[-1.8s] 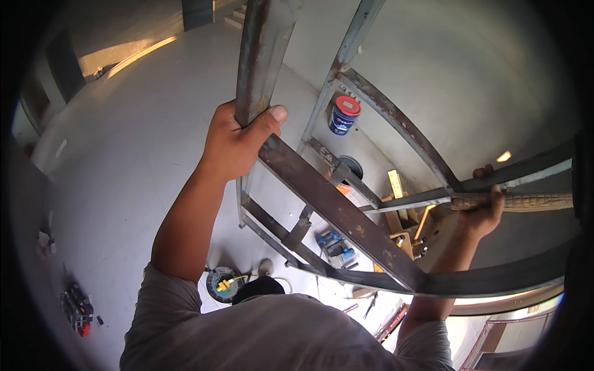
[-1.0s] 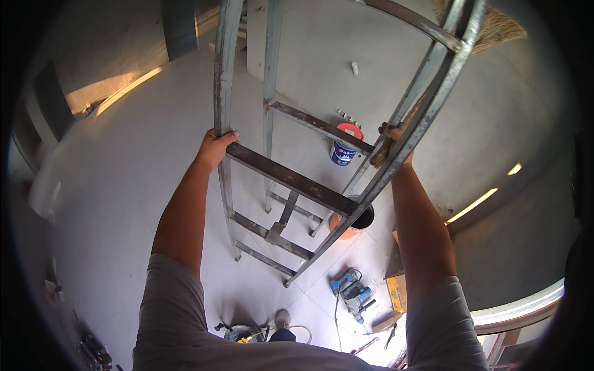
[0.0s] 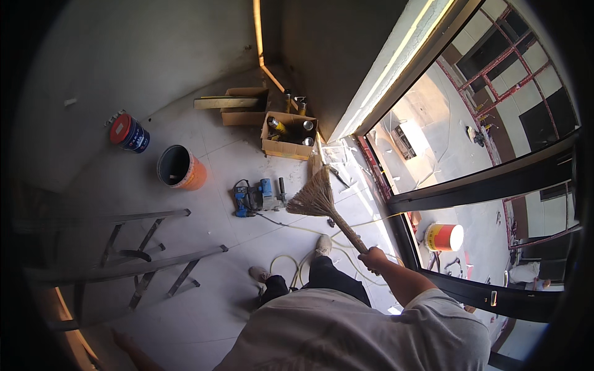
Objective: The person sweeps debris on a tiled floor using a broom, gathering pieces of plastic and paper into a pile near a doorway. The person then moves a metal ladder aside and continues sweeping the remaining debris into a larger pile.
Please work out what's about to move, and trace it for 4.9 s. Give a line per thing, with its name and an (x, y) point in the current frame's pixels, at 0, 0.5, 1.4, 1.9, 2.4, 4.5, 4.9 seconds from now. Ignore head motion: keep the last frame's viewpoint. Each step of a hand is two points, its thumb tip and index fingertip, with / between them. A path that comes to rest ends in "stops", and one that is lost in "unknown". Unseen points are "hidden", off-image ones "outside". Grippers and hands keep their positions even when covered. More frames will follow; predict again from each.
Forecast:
straw broom: (329, 209) (357, 152) (368, 179) (367, 189) (384, 274) (395, 297) (390, 301)
left hand: (114, 327)/(115, 328) (239, 314)/(236, 309) (250, 290)/(246, 290) (255, 289)/(253, 292) (250, 275)/(248, 274) (307, 297)/(302, 295) (312, 278)/(308, 277)
right hand: (361, 257)/(369, 261) (360, 184)/(361, 188) (375, 218)/(375, 215) (377, 225)/(374, 234) (385, 307)/(382, 316) (378, 337)/(378, 338) (371, 334)/(370, 335)

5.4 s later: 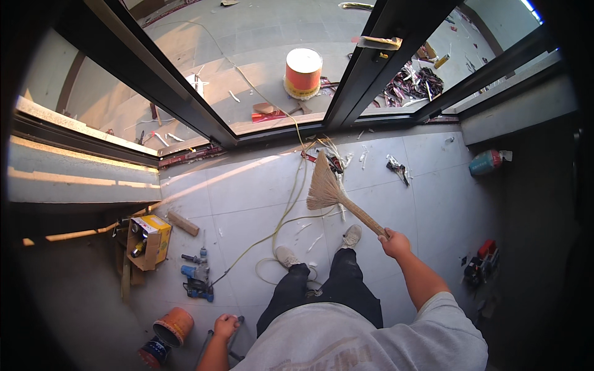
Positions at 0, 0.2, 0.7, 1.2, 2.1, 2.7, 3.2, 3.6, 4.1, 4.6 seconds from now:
straw broom: (341, 198) (349, 184) (373, 209) (435, 171) (362, 233) (367, 250) (431, 192) (417, 182) (425, 175) (416, 164)
left hand: (235, 316)/(236, 318) (246, 308)/(246, 309) (305, 293)/(302, 293) (315, 299)/(311, 299) (318, 325)/(316, 324) (316, 336)/(316, 337) (369, 313)/(367, 313) (394, 288)/(389, 288) (352, 276)/(346, 278) (377, 210)/(370, 212)
right hand: (380, 236)/(386, 229) (383, 213)/(388, 211) (413, 238)/(414, 234) (457, 204)/(460, 200) (406, 246)/(407, 238) (409, 256)/(410, 251) (460, 215)/(460, 209) (443, 198)/(442, 198) (458, 206)/(458, 203) (452, 192)/(449, 185)

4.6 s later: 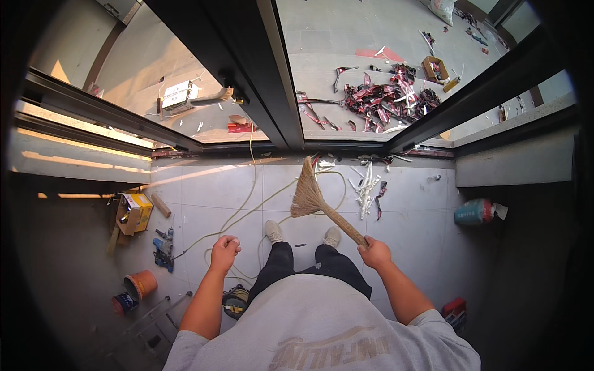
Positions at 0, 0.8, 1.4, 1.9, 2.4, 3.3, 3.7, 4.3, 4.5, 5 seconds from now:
straw broom: (323, 206) (328, 198) (362, 196) (357, 201) (365, 198) (305, 184) (341, 201) (404, 214) (410, 235) (414, 190)
left hand: (238, 241)/(239, 240) (252, 277)/(251, 277) (236, 253)/(237, 255) (257, 264)/(256, 265) (262, 254)/(261, 255) (221, 264)/(222, 265) (240, 253)/(239, 254) (302, 227)/(299, 228) (317, 207)/(313, 208) (347, 164)/(341, 162)
right hand: (360, 248)/(366, 239) (363, 218)/(365, 216) (390, 235)/(396, 230) (391, 227)/(395, 223) (394, 226)/(399, 224) (334, 214)/(341, 215) (368, 247)/(375, 242) (420, 282)/(424, 277) (398, 302)/(398, 302) (388, 220)/(398, 220)

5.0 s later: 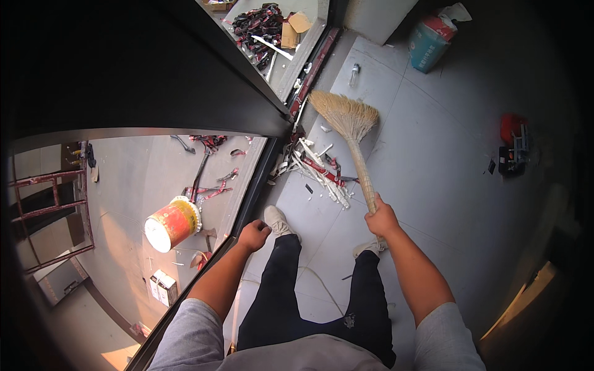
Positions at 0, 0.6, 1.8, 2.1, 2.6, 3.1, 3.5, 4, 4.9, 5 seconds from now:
straw broom: (354, 141) (391, 183) (408, 231) (378, 210) (356, 203) (355, 200) (347, 204) (363, 205) (355, 195) (361, 200)
bunch of white foam strips and tape scraps: (317, 169) (317, 169) (326, 180) (326, 177) (328, 174) (338, 184) (332, 192) (353, 193) stops
red printed tape strip: (322, 171) (320, 190) (317, 186) (318, 187) (343, 187) (356, 184) (349, 191) (369, 197) stops
left hand: (269, 229)/(265, 230) (275, 189)/(264, 195) (299, 167)/(278, 160) (313, 170)/(293, 159) (338, 184)/(327, 169) (310, 189)/(302, 178) (319, 192)/(304, 188) (343, 196)/(340, 193) (359, 200)/(357, 188) (339, 198)/(336, 192)
right hand: (370, 216)/(379, 194) (427, 267)/(430, 246) (438, 264)/(443, 269) (416, 246)/(423, 249) (390, 236)/(400, 240) (394, 232)/(401, 235) (389, 235)/(394, 236) (399, 242)/(404, 245) (394, 240)/(398, 242) (399, 242)/(403, 243)

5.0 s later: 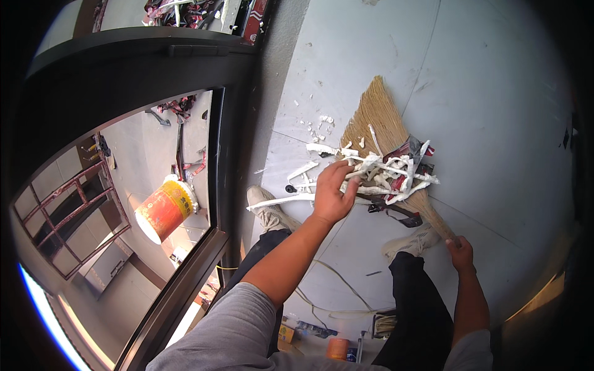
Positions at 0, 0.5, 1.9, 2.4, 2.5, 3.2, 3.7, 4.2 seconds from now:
straw broom: (397, 167) (393, 185) (391, 189) (388, 186) (391, 186) (389, 188) stops
bunch of white foam strips and tape scraps: (381, 176) (374, 193) (372, 190) (369, 189) (371, 189) (374, 187) (366, 184) (374, 182)
left hand: (351, 179)/(346, 167) (311, 167)/(298, 167) (345, 161)/(332, 146) (339, 143)/(333, 137) (357, 165)/(352, 158) (341, 181)/(335, 179) (307, 209)/(305, 214) (360, 182)/(344, 174)

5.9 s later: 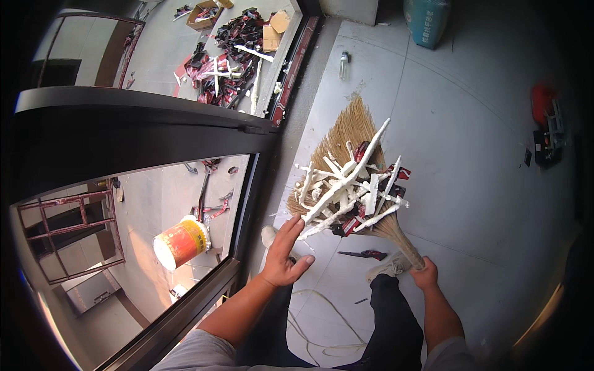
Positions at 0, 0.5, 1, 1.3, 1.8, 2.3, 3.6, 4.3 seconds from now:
straw broom: (367, 199) (314, 255) (206, 234) (137, 160) (136, 159) (105, 169) (98, 180) (112, 246)
bunch of white foam strips and tape scraps: (349, 190) (275, 253) (181, 227) (140, 133) (138, 107) (138, 107) hidden hidden
red printed tape strip: (402, 173) (335, 195) hidden hidden hidden hidden hidden hidden
left hand: (312, 258)/(302, 224) (252, 348)/(249, 342) (244, 360)/(251, 363) (236, 363)/(237, 358) (174, 341)/(178, 338) (127, 259)/(133, 262) (128, 246)/(134, 246) (169, 264)/(176, 265)
right hand: (414, 269)/(418, 264) (415, 322)/(423, 312) (294, 316)/(306, 308) (172, 225)/(177, 220) (140, 178)/(147, 175) (112, 176)/(116, 179) (94, 159)/(96, 158) (101, 219)/(103, 215)

